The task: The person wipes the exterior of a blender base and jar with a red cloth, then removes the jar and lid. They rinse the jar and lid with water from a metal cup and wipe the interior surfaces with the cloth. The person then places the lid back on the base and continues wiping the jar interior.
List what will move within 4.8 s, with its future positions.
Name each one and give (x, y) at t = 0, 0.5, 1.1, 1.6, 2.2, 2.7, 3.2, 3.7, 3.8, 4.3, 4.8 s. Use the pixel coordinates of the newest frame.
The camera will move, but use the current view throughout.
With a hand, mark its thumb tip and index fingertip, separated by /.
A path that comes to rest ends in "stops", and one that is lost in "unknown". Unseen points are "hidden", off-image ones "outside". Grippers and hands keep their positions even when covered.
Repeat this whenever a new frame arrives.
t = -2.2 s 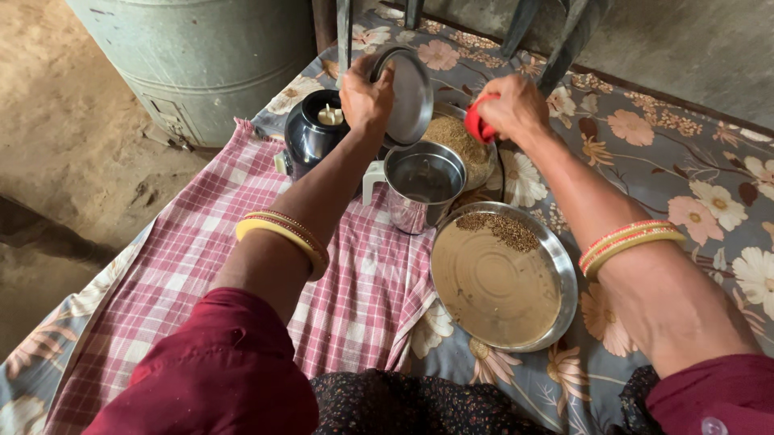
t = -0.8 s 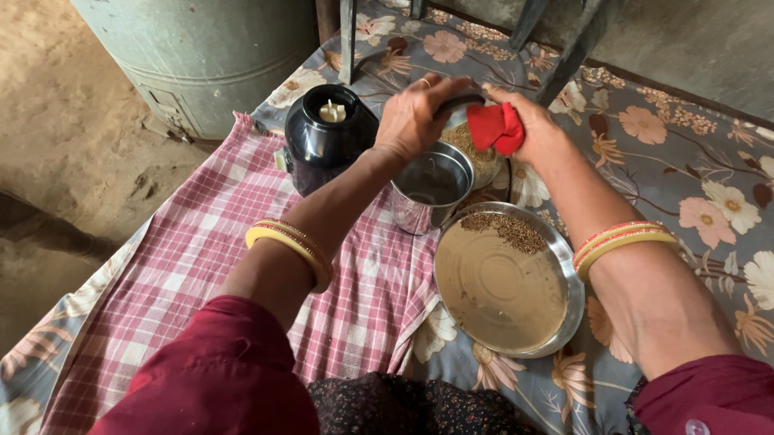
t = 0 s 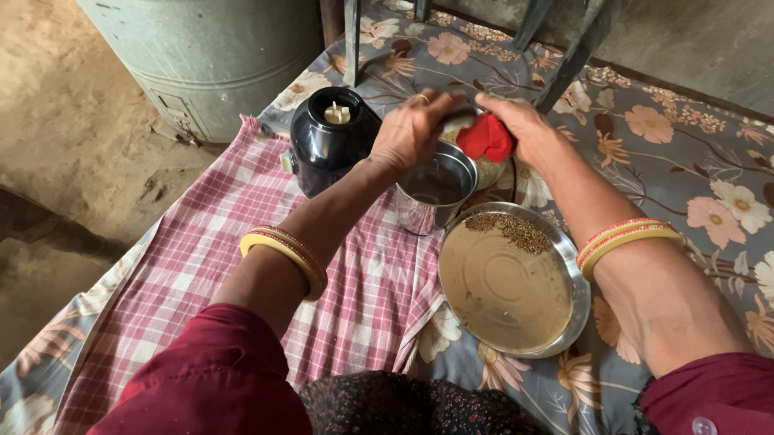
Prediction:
clear round jar lid: (457, 118) (359, 80) (328, 91) stops
red cloth: (485, 138) (456, 143) (385, 136) (378, 138) (383, 138) (392, 142) (429, 78) (433, 131) (433, 150) (436, 168) hidden
steel blender jar with white handle: (433, 187) (433, 187) (433, 187) (433, 187) (433, 187) (433, 187) (433, 187) (433, 187) (433, 187) (440, 199) (449, 199)
left hand: (444, 124)/(459, 95) (325, 48)/(308, 52) (295, 74)/(287, 87) (290, 80)/(283, 91) (301, 84)/(292, 94) (297, 77)/(262, 84) (399, 55)/(414, 73) (424, 96)/(409, 108) (417, 130)/(411, 136) (410, 155)/(407, 149) (430, 167)/(434, 148)
right hand: (481, 97)/(477, 108) (451, 104)/(454, 117) (377, 101)/(381, 114) (372, 105)/(374, 113) (376, 105)/(379, 114) (392, 99)/(398, 113) (444, 18)/(436, 28) (439, 145)/(433, 121) (439, 154)/(428, 130) (437, 169)/(441, 158) (452, 217)/(460, 212)

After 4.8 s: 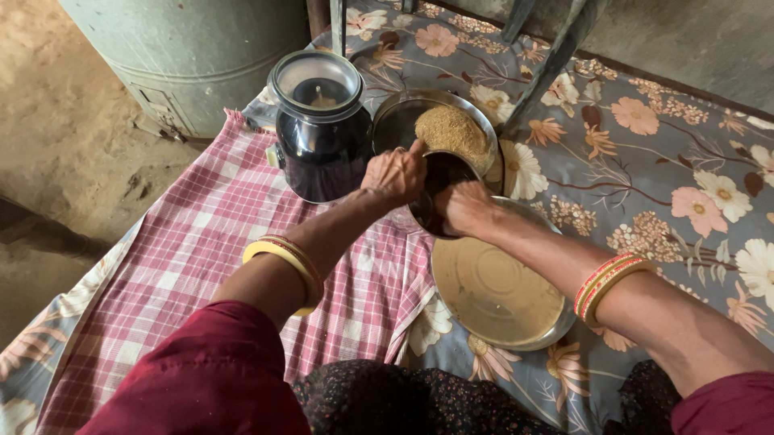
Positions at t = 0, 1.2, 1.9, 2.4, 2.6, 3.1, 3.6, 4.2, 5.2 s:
red cloth: hidden hidden hidden (443, 247) (441, 245) (434, 238) (410, 177) (444, 206) (432, 200)
steel blender jar with white handle: (438, 193) (433, 200) (436, 206) (426, 200) (424, 210) (422, 197) (420, 222) (415, 228) (401, 220)
left hand: (419, 161)/(423, 143) (418, 167)/(417, 162) (422, 170)/(413, 168) (417, 167)/(404, 170) (413, 172)/(400, 173) (407, 167)/(391, 171) (399, 193)/(393, 184) (387, 184)/(383, 206) (380, 186)/(383, 180)
right hand: (442, 211)/(449, 206) (418, 189)/(419, 184) (431, 220)/(422, 210) (435, 240)/(439, 239) (456, 221)/(454, 215) (426, 218)/(426, 215) (418, 186)/(411, 164) (437, 196)/(454, 202) (421, 183)/(414, 173)

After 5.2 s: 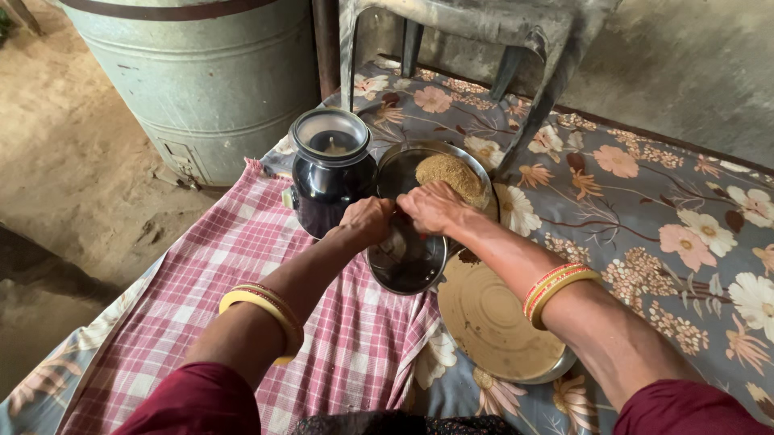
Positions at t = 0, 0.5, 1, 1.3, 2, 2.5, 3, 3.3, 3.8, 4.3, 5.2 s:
red cloth: (433, 235) (427, 232) (432, 261) (429, 229) (419, 198) (445, 250) (445, 229) (442, 226) (438, 220) (438, 267) (444, 226)
steel blender jar with white handle: (405, 251) (407, 249) (401, 250) (400, 244) (416, 240) (415, 228) (423, 245) (424, 249) (420, 230) (413, 232) (425, 249)
left hand: (385, 222)/(387, 217) (388, 236)/(395, 215) (381, 225)/(383, 223) (374, 220)/(376, 219) (395, 217)/(397, 213) (393, 215)/(389, 207) (403, 223)/(403, 216) (404, 229)/(405, 219) (398, 213)/(395, 208) (388, 216)/(388, 208) (412, 213)/(414, 200)
right hand: (422, 219)/(415, 210) (422, 226)/(437, 224) (427, 248)/(426, 253) (428, 224)/(435, 224) (429, 199)/(431, 189) (435, 235)/(431, 242) (448, 220)/(456, 219) (427, 200)/(424, 199) (444, 212)/(454, 210) (428, 247)/(427, 256) (447, 216)/(452, 217)

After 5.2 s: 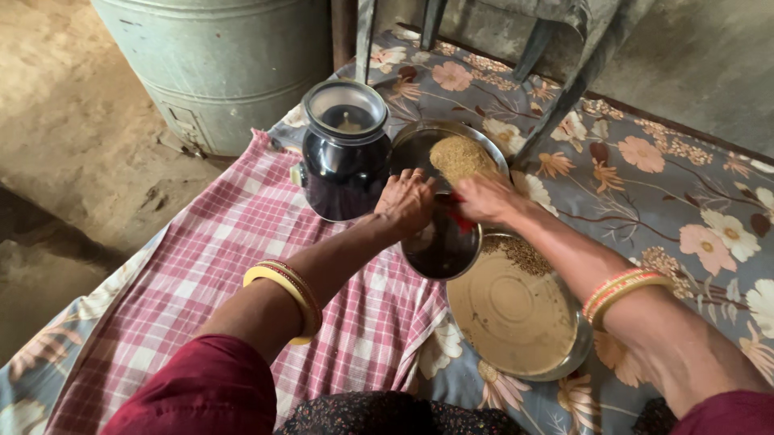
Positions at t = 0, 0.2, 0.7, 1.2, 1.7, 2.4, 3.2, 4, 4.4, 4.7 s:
red cloth: (461, 215) (451, 212) (460, 208) (467, 242) (456, 204) (473, 233) (434, 199) (448, 219) (444, 266) hidden
steel blender jar with white handle: (439, 238) (438, 238) (436, 220) (440, 217) (437, 223) (444, 227) (428, 220) (441, 225) (454, 231) (454, 231)
left hand: (429, 200)/(431, 186) (433, 197)/(431, 194) (418, 190)/(423, 176) (421, 196)/(419, 186) (419, 196)/(422, 186) (431, 198)/(437, 188) (420, 169)/(414, 176) (443, 192)/(446, 182) (466, 188)/(458, 192) (467, 186)/(458, 190)
right hand: (465, 205)/(470, 206) (456, 196)/(457, 195) (460, 200)/(462, 200) (456, 225)/(460, 236) (459, 197)/(464, 193) (459, 217)/(462, 224) (435, 190)/(433, 191) (452, 241)/(450, 239) (438, 250)/(434, 249) (457, 257)/(455, 262)

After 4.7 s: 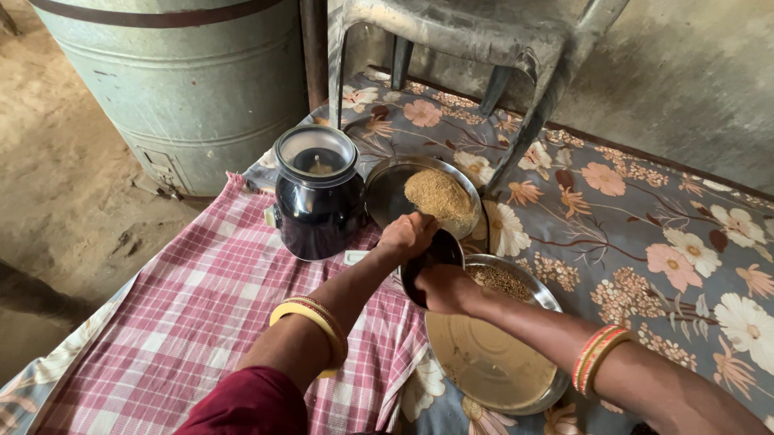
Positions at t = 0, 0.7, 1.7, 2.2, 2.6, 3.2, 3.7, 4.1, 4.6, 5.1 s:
red cloth: hidden hidden hidden hidden hidden (494, 275) (400, 314) (395, 291) (411, 281) hidden
steel blender jar with white handle: (431, 266) (430, 275) (427, 269) (426, 277) (432, 281) (426, 279) (423, 271) (413, 260) stops
left hand: (440, 221)/(432, 225) (443, 235)/(439, 234) (433, 226)/(430, 224) (432, 239)/(429, 233) (448, 248)/(445, 242) (435, 247)/(437, 238) (431, 227)/(427, 228) (413, 217)/(411, 216) (414, 218)/(409, 212) (406, 222)/(398, 196)
right hand: (436, 291)/(434, 297) (418, 277)/(416, 278) (406, 276)/(401, 270) (412, 275)/(409, 269) (407, 282)/(407, 279) (445, 300)/(446, 295) (401, 284)/(394, 286) (395, 267)/(383, 262) (419, 312)/(417, 297) (397, 303)/(402, 296)

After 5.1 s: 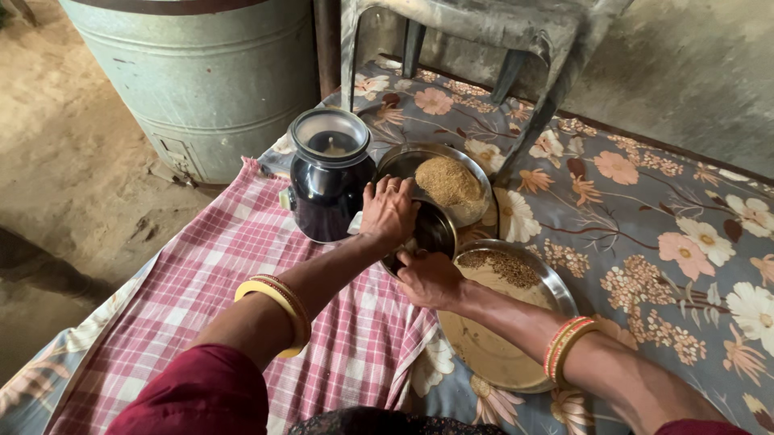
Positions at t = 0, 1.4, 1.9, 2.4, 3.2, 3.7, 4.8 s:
steel blender jar with white handle: (420, 237) (424, 245) (430, 238) (425, 255) (423, 242) (424, 239) (427, 245)
left hand: (416, 201)/(408, 177) (419, 216)/(435, 208) (422, 207)/(433, 201) (443, 227)/(439, 216) (436, 208)/(430, 204) (431, 204)/(423, 198) (437, 210)/(432, 207)
right hand: (406, 280)/(411, 274) (432, 286)/(434, 279) (408, 268)/(401, 261) (435, 256)/(436, 251) (438, 272)/(436, 272) (429, 265)/(429, 266) (407, 258)/(404, 251)

